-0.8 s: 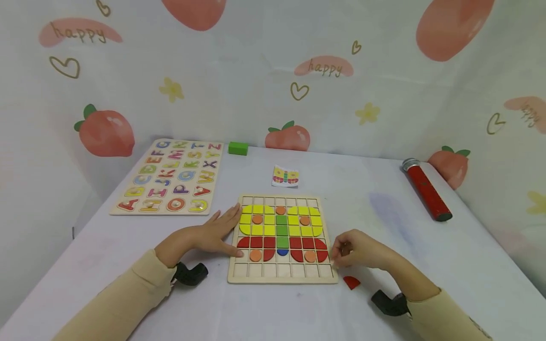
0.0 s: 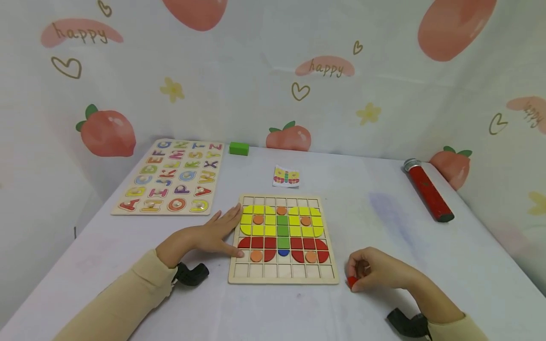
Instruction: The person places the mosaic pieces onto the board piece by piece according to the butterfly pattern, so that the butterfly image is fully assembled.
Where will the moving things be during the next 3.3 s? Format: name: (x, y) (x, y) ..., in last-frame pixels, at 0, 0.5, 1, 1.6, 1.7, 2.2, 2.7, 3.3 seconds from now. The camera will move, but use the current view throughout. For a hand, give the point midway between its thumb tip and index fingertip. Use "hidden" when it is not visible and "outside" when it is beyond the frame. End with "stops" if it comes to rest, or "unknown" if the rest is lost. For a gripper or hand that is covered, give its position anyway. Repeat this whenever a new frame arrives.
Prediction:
red quarter-circle mosaic piece: (352, 281) (332, 264) (287, 246) (257, 243) (250, 244) (243, 254) stops
right hand: (348, 285) (326, 265) (283, 250) (251, 247) (247, 247) (240, 251) (237, 254) (250, 247)

